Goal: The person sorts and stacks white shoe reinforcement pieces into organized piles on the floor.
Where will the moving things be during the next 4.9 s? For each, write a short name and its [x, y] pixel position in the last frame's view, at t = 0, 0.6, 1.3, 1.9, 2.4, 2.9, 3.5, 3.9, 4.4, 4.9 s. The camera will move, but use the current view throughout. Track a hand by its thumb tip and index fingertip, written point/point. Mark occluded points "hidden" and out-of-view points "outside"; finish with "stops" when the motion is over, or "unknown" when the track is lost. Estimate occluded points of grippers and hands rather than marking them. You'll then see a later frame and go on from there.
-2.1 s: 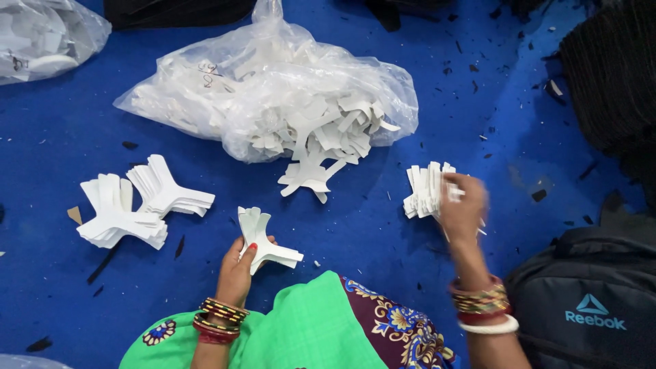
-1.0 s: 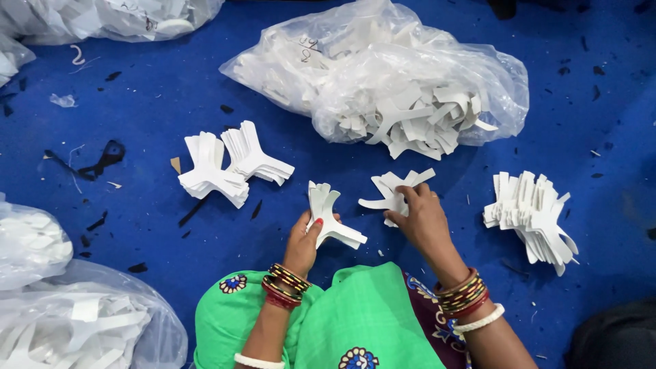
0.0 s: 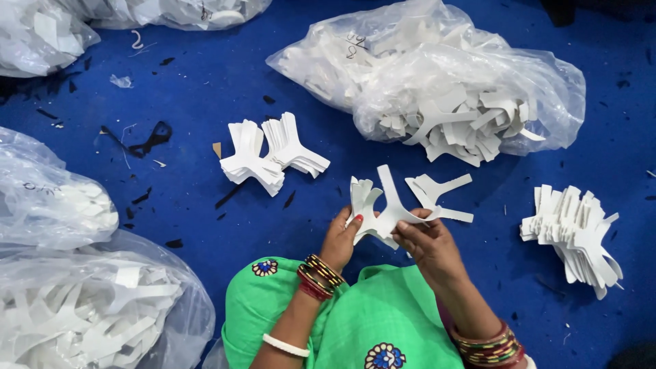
hand-sized stack of white Y-shaped pieces: [366, 213] [367, 213] [365, 213] [375, 215] [393, 231] [369, 220] stops
white Y-shaped piece: [395, 213] [594, 234] stops
white Y-shaped piece: [430, 208] [430, 208] [445, 223] [383, 226] [395, 231] [371, 220] [372, 220] [372, 221] hidden hidden
white Y-shaped piece: [434, 190] [434, 190] [434, 190] [434, 190] [434, 190] [448, 194] [472, 191] [457, 207] [377, 218] [369, 217]
left hand: [360, 216]/[367, 202] [359, 211]/[367, 197] [358, 213]/[366, 199] [372, 218]/[378, 209] [384, 235]/[392, 220] [365, 225]/[373, 210] [365, 225]/[372, 212] [364, 227]/[371, 212] [365, 214]/[381, 214] [372, 225]/[380, 217]
right hand: [410, 223]/[413, 214] [547, 250]/[538, 244] [451, 232]/[449, 226] [387, 228]/[389, 220] [397, 205]/[398, 199] [444, 198]/[453, 184] [471, 208]/[474, 199] [464, 219]/[463, 211] [399, 228]/[391, 215] [448, 163]/[453, 134]

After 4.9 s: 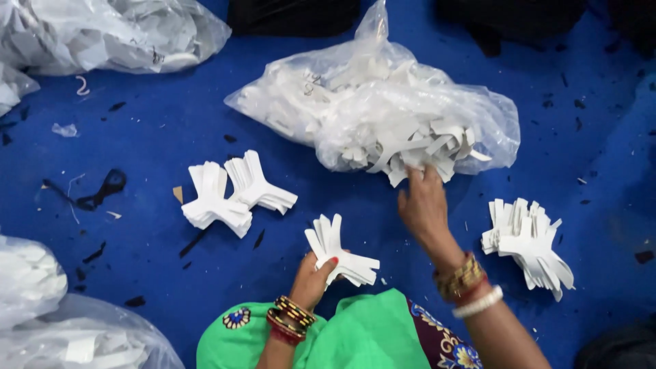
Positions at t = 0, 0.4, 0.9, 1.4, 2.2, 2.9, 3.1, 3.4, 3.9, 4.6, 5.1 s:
hand-sized stack of white Y-shaped pieces: [335, 256] [331, 256] [313, 239] [288, 250] [297, 239] [299, 242] [300, 240] [302, 240] [301, 241] [305, 242] [307, 242]
large fanned pile of white pieces: [526, 241] [526, 241] [526, 241] [526, 241] [526, 241] [526, 241] [524, 240] [533, 242] [528, 255] stops
tangled bunch of white pieces: [422, 152] [424, 147] [413, 214] [409, 218] stops
white Y-shaped piece: hidden hidden [381, 234] [377, 233] [589, 230] [523, 242] [525, 240] [542, 245] [537, 252] stops
left hand: [337, 260]/[344, 251] [332, 259]/[338, 249] [315, 246]/[320, 235] [292, 255]/[296, 242] [303, 245]/[306, 234] [304, 248]/[305, 235] [305, 247]/[308, 234] [307, 247]/[309, 235] stops
right hand: [402, 195]/[404, 168] [419, 149]/[405, 132] [410, 274]/[396, 255] [376, 237]/[369, 220] [578, 257]/[579, 252] [509, 267]/[514, 261] [492, 257]/[520, 238] [495, 256]/[538, 232] [421, 275]/[427, 256] [385, 258]/[386, 249] [372, 276]/[373, 249]

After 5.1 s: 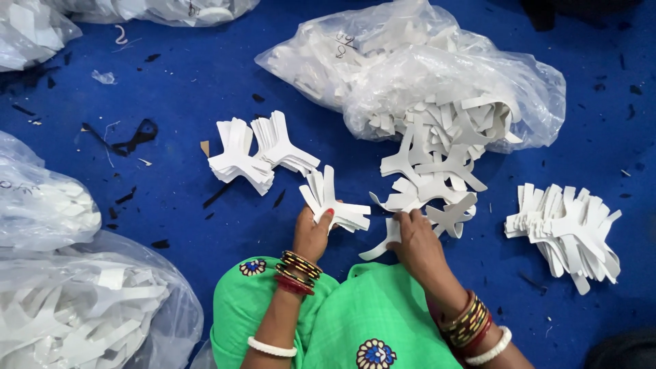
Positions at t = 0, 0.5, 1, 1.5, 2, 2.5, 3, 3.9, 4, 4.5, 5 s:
hand-sized stack of white Y-shaped pieces: [329, 204] [331, 210] [348, 215] [362, 217] [371, 232] [338, 212] [337, 211] [336, 210] [335, 207] [333, 205] [339, 209]
white Y-shaped piece: [394, 236] [351, 220] [360, 220] [367, 225] [369, 230] [338, 212] [337, 211] hidden hidden hidden hidden
white Y-shaped piece: [401, 162] [401, 162] [401, 162] [401, 162] [401, 162] [407, 166] [405, 174] [429, 240] [434, 239] [515, 224] [465, 211]
left hand: [331, 211]/[335, 199] [335, 218]/[341, 210] [349, 224]/[354, 215] [359, 222]/[368, 216] [367, 237]/[374, 229] [339, 216]/[347, 208] [337, 214]/[344, 205] [338, 213]/[345, 204] [337, 212]/[344, 204] [337, 210]/[342, 200] [339, 212]/[348, 205]
right hand: [391, 244]/[395, 217] [342, 240]/[348, 222] [369, 224]/[372, 212] [382, 224]/[377, 223] [370, 209]/[380, 197] [407, 171]/[409, 165] [415, 181]/[419, 172] [442, 247]/[439, 228] [444, 249]/[443, 227] [519, 244]/[519, 228] [479, 233]/[480, 214]

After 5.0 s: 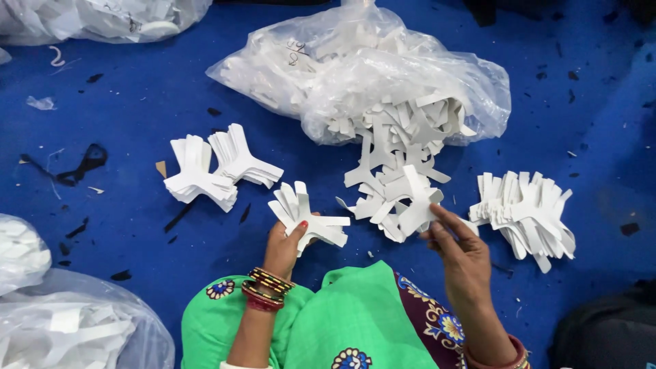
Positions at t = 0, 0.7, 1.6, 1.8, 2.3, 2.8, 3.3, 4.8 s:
white Y-shaped piece: [422, 207] [532, 210] stops
white Y-shaped piece: hidden [384, 189] [413, 191] [403, 221] [401, 245] [397, 244] [317, 232] [305, 222]
right hand: [438, 227]/[436, 208] [385, 192]/[388, 181] [408, 201]/[432, 181] [407, 223]/[423, 204] [418, 249]/[421, 242] [416, 251]/[411, 242] [334, 235]/[332, 229] [390, 230]/[392, 215]

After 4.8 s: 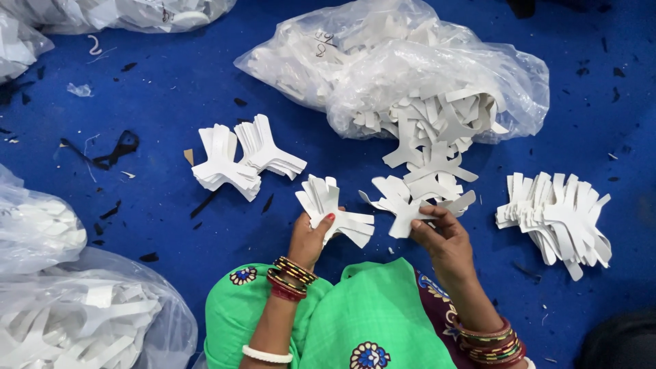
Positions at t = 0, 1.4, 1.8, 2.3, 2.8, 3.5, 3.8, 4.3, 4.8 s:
white Y-shaped piece: [407, 211] [571, 216] [571, 216] [571, 216] [571, 216] hidden hidden hidden hidden
white Y-shaped piece: hidden [425, 166] [411, 192] [348, 222] [354, 218] [577, 203] [576, 210] [580, 216] [580, 216]
left hand: [333, 216]/[336, 205] [337, 219]/[339, 208] [339, 221]/[341, 206] [342, 220]/[346, 208] [345, 218]/[349, 210] [342, 215]/[344, 202] [339, 217]/[342, 204] [329, 214]/[333, 203] [329, 214]/[332, 203]
right hand: [417, 224]/[420, 210] [427, 170]/[427, 168] [417, 201]/[419, 191] [360, 245]/[354, 234] [354, 242]/[364, 213] [590, 203]/[594, 196] [589, 212]/[597, 206] [400, 219]/[396, 211] [405, 197]/[408, 187]

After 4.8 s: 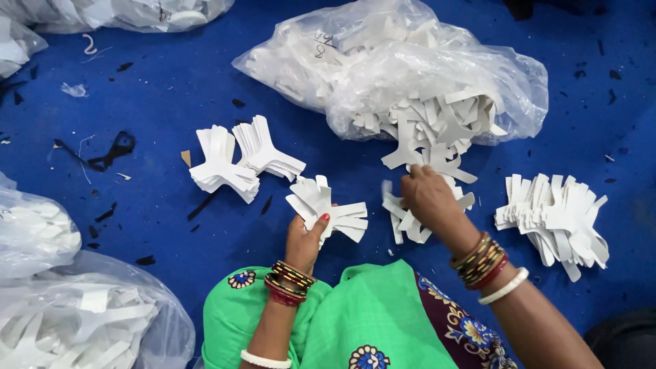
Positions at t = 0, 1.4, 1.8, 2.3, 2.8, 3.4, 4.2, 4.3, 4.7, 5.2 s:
hand-sized stack of white Y-shaped pieces: [324, 212] [327, 207] [326, 210] [326, 208] [321, 212] [324, 210] [311, 208] [310, 207] [314, 208] [315, 210]
white Y-shaped piece: [396, 201] [447, 203] [572, 218] [589, 213] [567, 216] stops
white Y-shaped piece: hidden hidden [441, 216] [441, 216] [463, 198] [405, 228] [392, 222] stops
white Y-shaped piece: hidden hidden hidden hidden [449, 134] [449, 134] [442, 131] [445, 135] [449, 183] [499, 217]
left hand: [328, 216]/[331, 205] [330, 212]/[334, 202] [330, 215]/[330, 203] [329, 214]/[332, 202] [325, 216]/[328, 205] [327, 216]/[329, 205] [314, 213]/[316, 202] [314, 212]/[315, 201] [318, 213]/[320, 200] [319, 216]/[322, 203]
right hand: [404, 199]/[407, 189] [466, 224]/[462, 215] [589, 232]/[589, 226] [560, 220]/[562, 213] [428, 204]/[427, 183] [433, 215]/[456, 198] [436, 162]/[431, 153] [447, 155]/[445, 149] [464, 192]/[455, 182] [510, 228]/[508, 214]

